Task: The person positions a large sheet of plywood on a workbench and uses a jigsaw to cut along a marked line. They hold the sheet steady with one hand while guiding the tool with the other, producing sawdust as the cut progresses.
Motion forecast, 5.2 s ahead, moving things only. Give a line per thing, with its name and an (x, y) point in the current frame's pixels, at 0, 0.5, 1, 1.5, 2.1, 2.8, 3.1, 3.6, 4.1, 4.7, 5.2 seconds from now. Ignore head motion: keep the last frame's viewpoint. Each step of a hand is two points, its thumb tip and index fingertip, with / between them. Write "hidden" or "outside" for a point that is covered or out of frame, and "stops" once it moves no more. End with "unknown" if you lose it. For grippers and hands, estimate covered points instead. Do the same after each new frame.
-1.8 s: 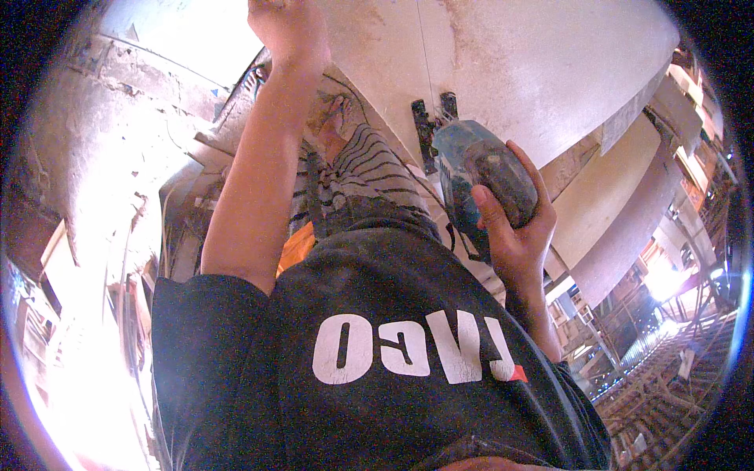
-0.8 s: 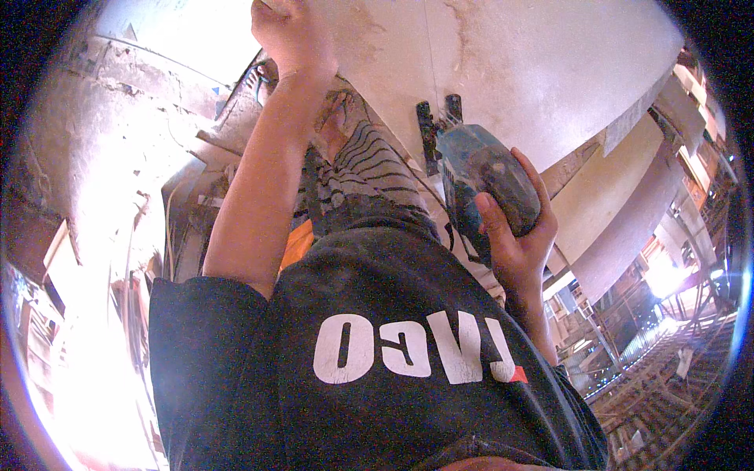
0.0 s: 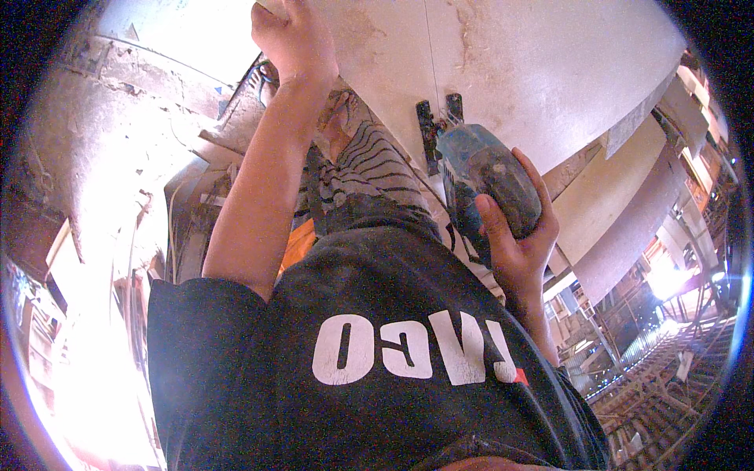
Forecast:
teal and black jigsaw: (481, 179) (480, 175) (480, 171) (479, 167) (479, 161) (481, 153) (478, 149) (474, 143) (475, 137) (474, 130) (474, 124)
large pale plywood sheet: (509, 59) (507, 54) (505, 50) (504, 48) (502, 42) (497, 42) (493, 37) (485, 31) (482, 26) (477, 21) (472, 17)
left hand: outside outside outside outside outside outside/(274, 9) outside/(275, 3) stops
right hand: (477, 198)/(510, 154) (478, 193)/(513, 149) (479, 192)/(513, 147) (478, 187)/(511, 144) (481, 177)/(514, 135) (480, 169)/(516, 127) (478, 166)/(514, 123) (475, 162)/(511, 116) (477, 155)/(512, 110) unknown

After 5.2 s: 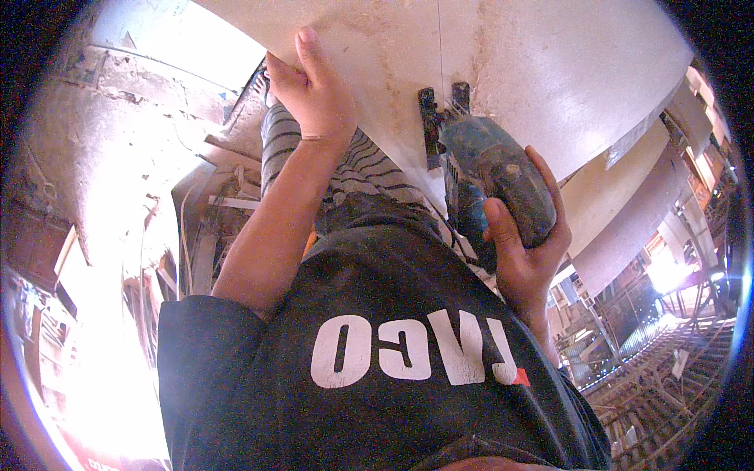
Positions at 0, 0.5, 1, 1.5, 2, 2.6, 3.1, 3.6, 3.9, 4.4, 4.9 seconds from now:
teal and black jigsaw: (488, 178) (485, 173) (488, 168) (489, 163) (488, 158) (489, 154) (490, 150) (491, 145) (490, 142) (487, 132) (491, 133)
large pale plywood sheet: (495, 59) (489, 53) (488, 48) (482, 44) (474, 39) (472, 36) (470, 32) (466, 29) (463, 26) (469, 28) (592, 74)
left hand: (304, 31)/(291, 29) (304, 35)/(297, 33) (302, 36)/(295, 33) (297, 41)/(301, 39) (293, 42)/(300, 36) (293, 44)/(303, 40) (295, 44)/(309, 39) (298, 43)/(305, 37) (299, 43)/(305, 35) (300, 44)/(309, 40) (293, 3)/(303, 7)
right hand: (490, 198)/(528, 152) (489, 194)/(524, 147) (495, 188)/(528, 142) (494, 184)/(533, 140) (495, 179)/(531, 133) (496, 177)/(533, 129) (499, 172)/(536, 126) (501, 167)/(540, 123) (500, 161)/(540, 119) (498, 144)/(536, 105) (492, 96)/(533, 49)

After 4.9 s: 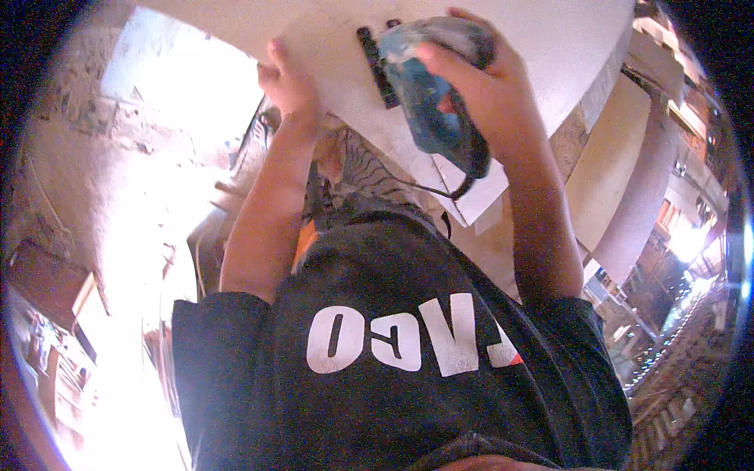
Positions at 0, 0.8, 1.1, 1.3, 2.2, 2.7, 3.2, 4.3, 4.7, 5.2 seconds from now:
teal and black jigsaw: (434, 85) (423, 79) (423, 79) (423, 79) (423, 79) (519, 190) (522, 189) (522, 186) stops
large pale plywood sheet: (518, 29) outside outside outside (450, 32) (438, 57) (429, 75) (419, 83) (425, 85) (426, 91)
left hand: (272, 42)/(281, 47) (226, 21)/(235, 30) (240, 14)/(242, 18) (225, 11)/(227, 17) (361, 121)/(354, 120) (237, 75)/(250, 81) (227, 52)/(211, 68) (213, 66)/(201, 80) (226, 54)/(208, 79) (224, 56)/(213, 69)
right hand: (416, 51)/(445, 18) (468, 170)/(491, 176) (459, 166)/(449, 169) (449, 156)/(443, 161) (534, 198)/(540, 200) (516, 188)/(526, 157) stops

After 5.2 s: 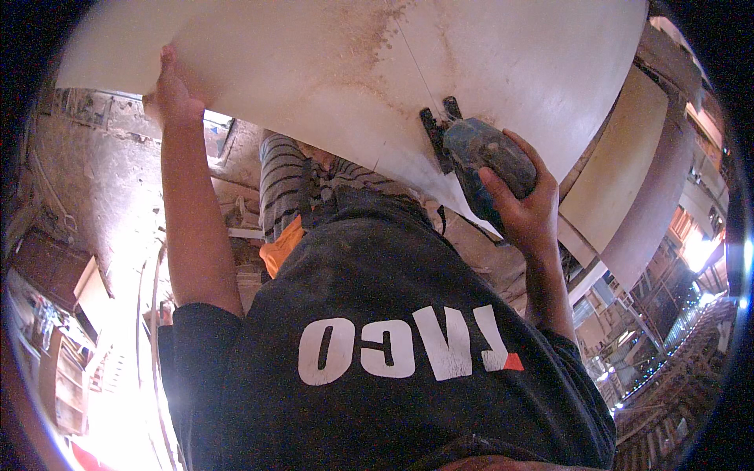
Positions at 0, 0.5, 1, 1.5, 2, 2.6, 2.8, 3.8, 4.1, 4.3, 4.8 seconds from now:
teal and black jigsaw: (484, 162) (484, 161) (485, 161) (485, 159) (485, 157) (486, 155) (486, 154) (486, 149) stops

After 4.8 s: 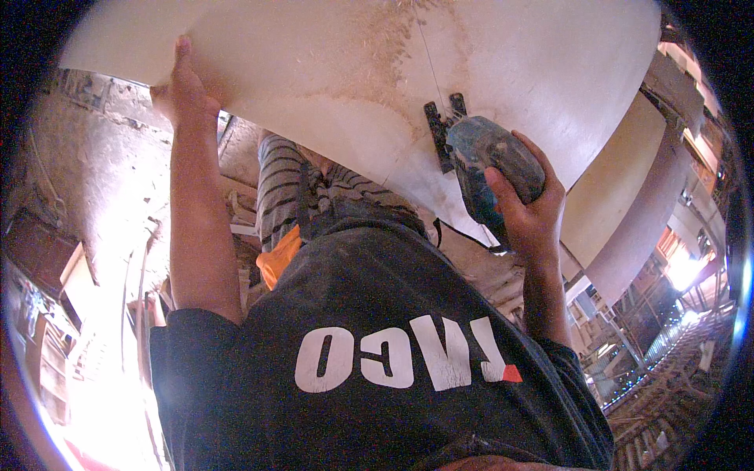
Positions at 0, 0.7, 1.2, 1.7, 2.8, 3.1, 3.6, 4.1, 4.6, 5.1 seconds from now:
teal and black jigsaw: (489, 164) (491, 160) (491, 158) (492, 156) (493, 148) (491, 145) (493, 140) (493, 138) (495, 134) (496, 131)
left hand: (187, 46)/(179, 57) (188, 42)/(178, 54) (195, 43)/(176, 53) (199, 45)/(179, 54) (192, 52)/(181, 59) (173, 57)/(176, 57) (189, 55)/(181, 62) (196, 50)/(182, 58) stops
right hand: (488, 169)/(510, 138) (489, 167)/(510, 136) (490, 164)/(513, 129) (491, 162)/(516, 129) (493, 155)/(517, 120) (490, 151)/(514, 118) (492, 146)/(516, 111) (493, 142)/(518, 109) (494, 139)/(517, 110) (497, 135)/(521, 104)

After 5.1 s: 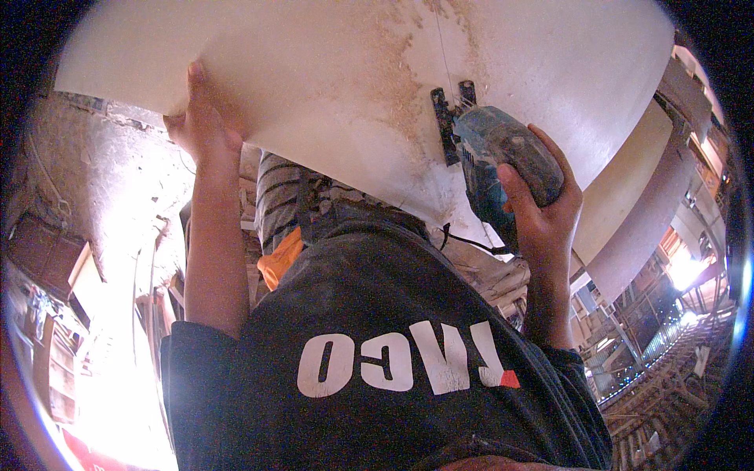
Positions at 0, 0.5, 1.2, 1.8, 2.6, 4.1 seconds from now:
teal and black jigsaw: (501, 160) (502, 156) (499, 150) (488, 142) (483, 141) (519, 191)
large pale plywood sheet: (403, 72) (402, 71) (397, 69) outside outside (413, 81)
left hand: (201, 70)/(186, 82) (202, 71)/(191, 81) (202, 72)/(191, 82) (222, 88)/(213, 92) (156, 51)/(160, 48) outside/(125, 7)
right hand: (501, 166)/(527, 132) (504, 162)/(529, 127) (500, 155)/(527, 121) (487, 148)/(511, 116) (491, 130)/(517, 95) (518, 201)/(537, 170)

